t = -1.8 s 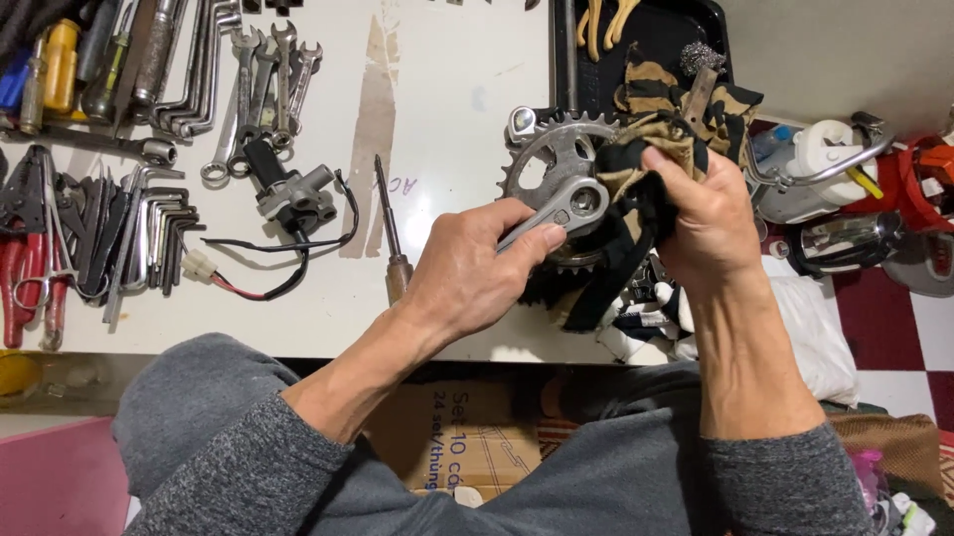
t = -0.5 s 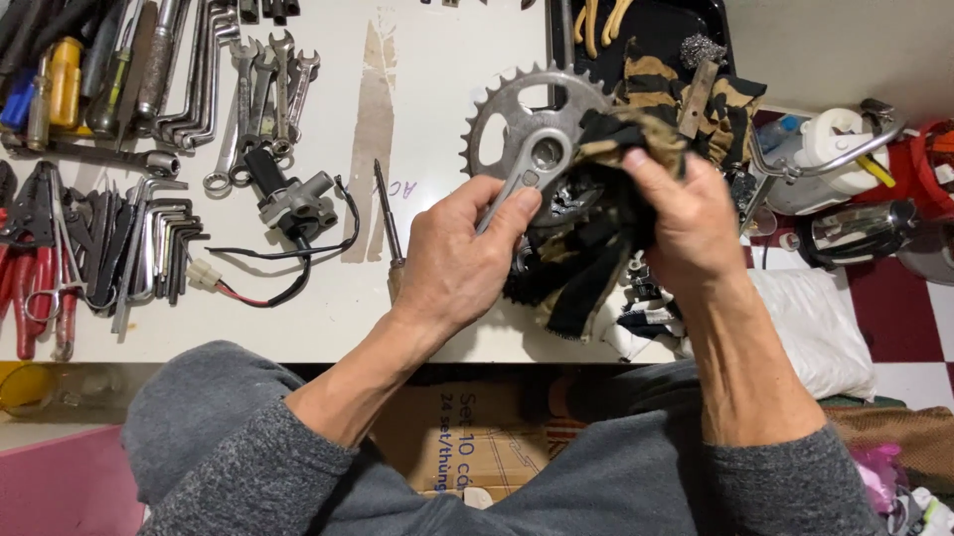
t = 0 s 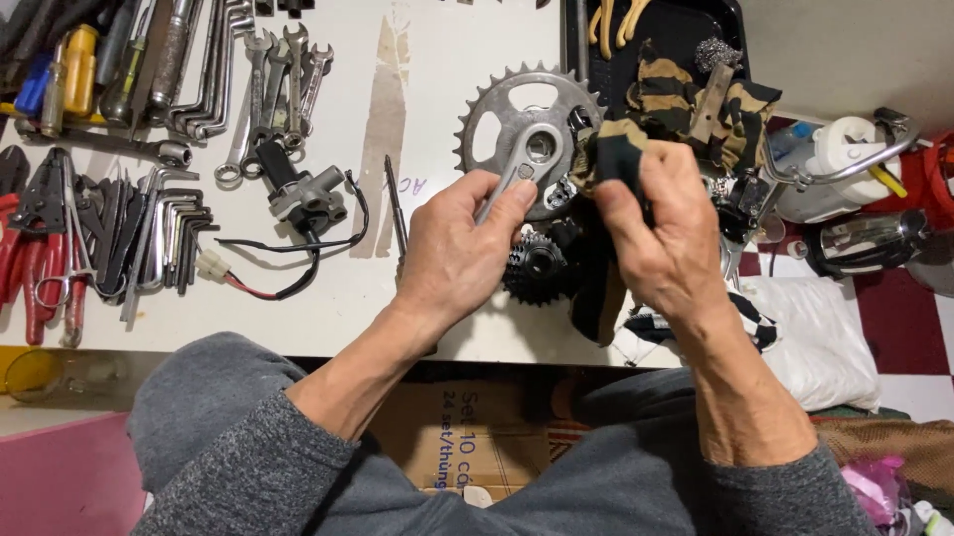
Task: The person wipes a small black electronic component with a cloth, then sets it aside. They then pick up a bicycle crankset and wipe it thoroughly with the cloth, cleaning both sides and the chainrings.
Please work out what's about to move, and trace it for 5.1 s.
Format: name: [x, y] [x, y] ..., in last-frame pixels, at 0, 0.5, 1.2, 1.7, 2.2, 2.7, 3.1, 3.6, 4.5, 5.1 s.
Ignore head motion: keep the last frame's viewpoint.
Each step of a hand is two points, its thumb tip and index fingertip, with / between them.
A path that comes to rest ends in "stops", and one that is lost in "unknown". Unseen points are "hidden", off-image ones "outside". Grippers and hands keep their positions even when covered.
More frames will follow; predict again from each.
silver bicycle crankset with chainring: [531, 149] [541, 162] [564, 174] [565, 175] [559, 182] [549, 176] [568, 158] [547, 165] [558, 163] [547, 189]
black and tan camouflage cloth: [611, 186] [596, 207] [616, 170] [616, 240] [604, 269] [593, 218] [612, 272] [612, 221] [615, 210] [582, 239]
left hand: [524, 181]/[526, 215] [536, 195]/[532, 225] [555, 214]/[548, 240] [548, 217]/[540, 232] [542, 226]/[525, 236] [535, 221]/[524, 231] [562, 221]/[541, 198] [543, 214]/[535, 224] [556, 216]/[532, 222] [535, 232]/[516, 217]
right hand: [598, 186]/[598, 168] [583, 214]/[586, 209] [622, 175]/[609, 159] [631, 195]/[621, 175] [605, 209]/[595, 196] [591, 212]/[583, 192] [661, 173]/[641, 152] [605, 190]/[656, 149] [669, 141]/[675, 143] [587, 164]/[579, 151]

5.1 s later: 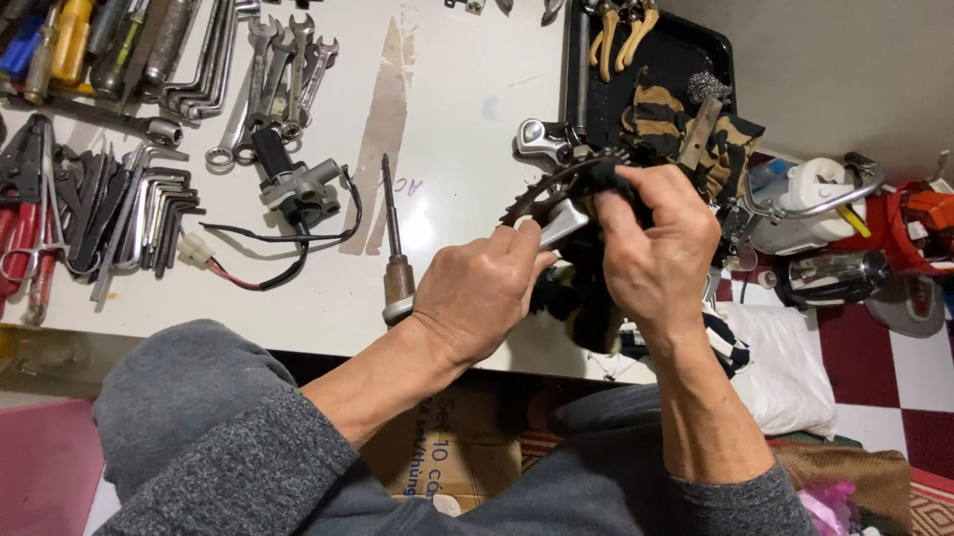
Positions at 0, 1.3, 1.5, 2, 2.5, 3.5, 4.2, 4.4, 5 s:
silver bicycle crankset with chainring: [562, 208] [560, 223] [559, 225] [561, 236] [557, 222] [557, 226] [560, 238] [549, 227] [525, 211]
black and tan camouflage cloth: [593, 261] [625, 259] [618, 266] [610, 280] [615, 259] [594, 246] [596, 248] [591, 257] [555, 226]
left hand: [547, 249]/[528, 232] [541, 257]/[510, 261] [540, 256]/[512, 258] [543, 256]/[513, 257] [539, 256]/[512, 257] [539, 261]/[508, 263] [542, 270]/[514, 267] [539, 269]/[507, 272] [515, 262]/[508, 264]
right hand: [604, 189]/[599, 176] [647, 223]/[641, 197] [652, 218]/[642, 206] [621, 206]/[627, 225] [640, 202]/[641, 185] [615, 227]/[600, 203] [620, 232]/[607, 209] [609, 222]/[602, 206] [568, 213]/[557, 193]

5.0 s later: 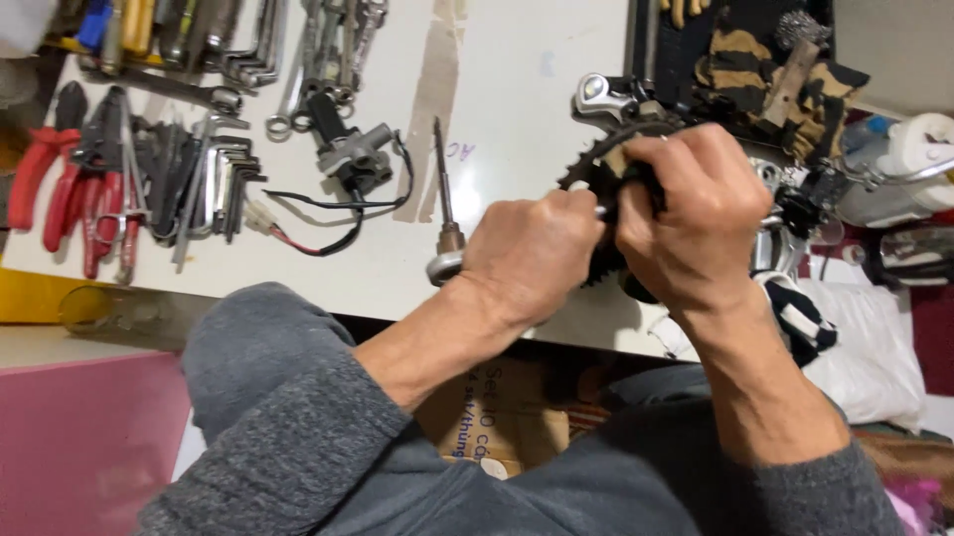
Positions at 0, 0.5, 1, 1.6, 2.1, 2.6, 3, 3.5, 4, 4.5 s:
silver bicycle crankset with chainring: [592, 171] [604, 169] [604, 119] [604, 130] [616, 173] [620, 192] [624, 191] [615, 195] [635, 202] [615, 214]
black and tan camouflage cloth: [626, 186] [644, 198] [700, 163] [690, 187] [700, 180] [681, 206] [681, 223] [685, 163] [698, 180] [682, 230]
left hand: [578, 227]/[569, 229] [595, 218]/[562, 223] [601, 163]/[545, 107] [573, 112]/[640, 161] [607, 152]/[620, 192] [620, 167]/[638, 212] [623, 180]/[644, 163] [612, 172]/[639, 174] [630, 193]/[630, 161] [623, 188]/[635, 172]
right hand: [642, 172]/[631, 149] [689, 161]/[680, 131] [762, 152]/[771, 114] [722, 173]/[726, 140] [703, 169]/[713, 123] [703, 172]/[701, 148] [709, 183]/[706, 178] [698, 148]/[709, 115] [710, 182]/[710, 143] [709, 207]/[700, 188]

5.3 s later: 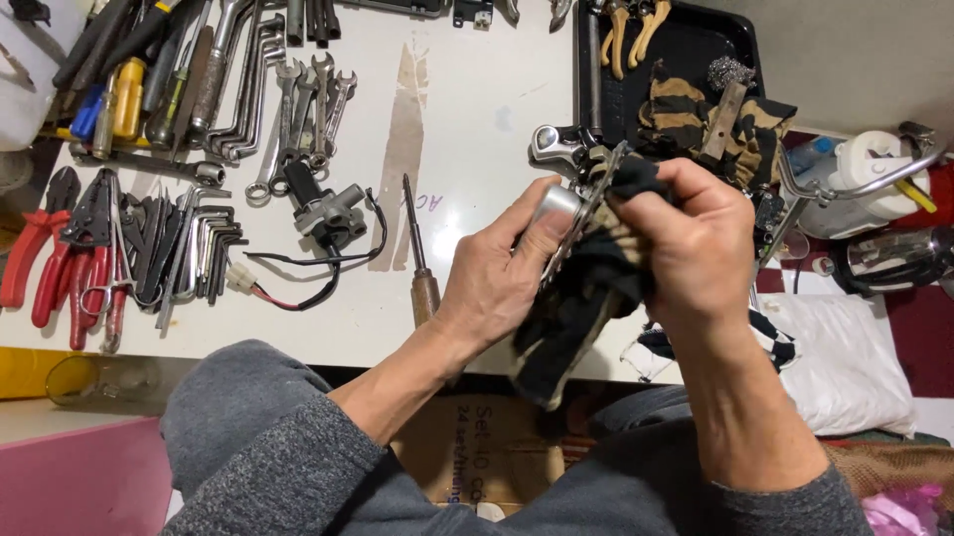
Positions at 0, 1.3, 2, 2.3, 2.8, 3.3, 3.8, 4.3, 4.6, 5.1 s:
silver bicycle crankset with chainring: [566, 214] [553, 246] [527, 231] [556, 175] [527, 246] [534, 243] [538, 217] [522, 196] [531, 191] [531, 194]
black and tan camouflage cloth: [587, 280] [602, 256] [558, 229] [549, 245] [555, 243] [561, 240] [582, 238] [594, 248] [545, 258] [532, 269]
left hand: [556, 221]/[559, 172] [563, 214]/[578, 234] [506, 154]/[542, 239] [504, 165]/[548, 242] [528, 178]/[568, 242] [536, 177]/[555, 254] [519, 152]/[540, 250] [477, 150]/[554, 212] [495, 156]/[553, 211] [485, 149]/[534, 221]
right hand: [626, 200]/[624, 186] [612, 214]/[617, 199] [572, 216]/[560, 197] [558, 230]/[540, 222] [569, 228]/[550, 222] [573, 232]/[559, 233] [592, 212]/[588, 174] [606, 242]/[597, 223] [553, 259]/[537, 232] [561, 245]/[528, 237]

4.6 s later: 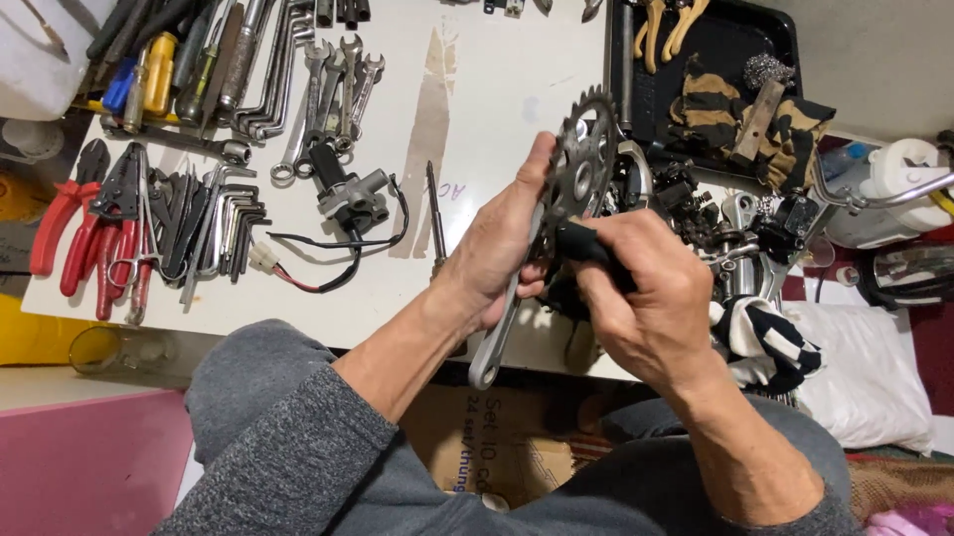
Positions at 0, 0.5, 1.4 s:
silver bicycle crankset with chainring: [569, 188] [569, 190] [543, 179]
black and tan camouflage cloth: [578, 256] [564, 266] [620, 240]
left hand: [538, 150]/[588, 209] [526, 143]/[568, 218] [506, 151]/[581, 208]
right hand: [586, 258]/[571, 229] [595, 244]/[562, 234] [656, 225]/[646, 179]

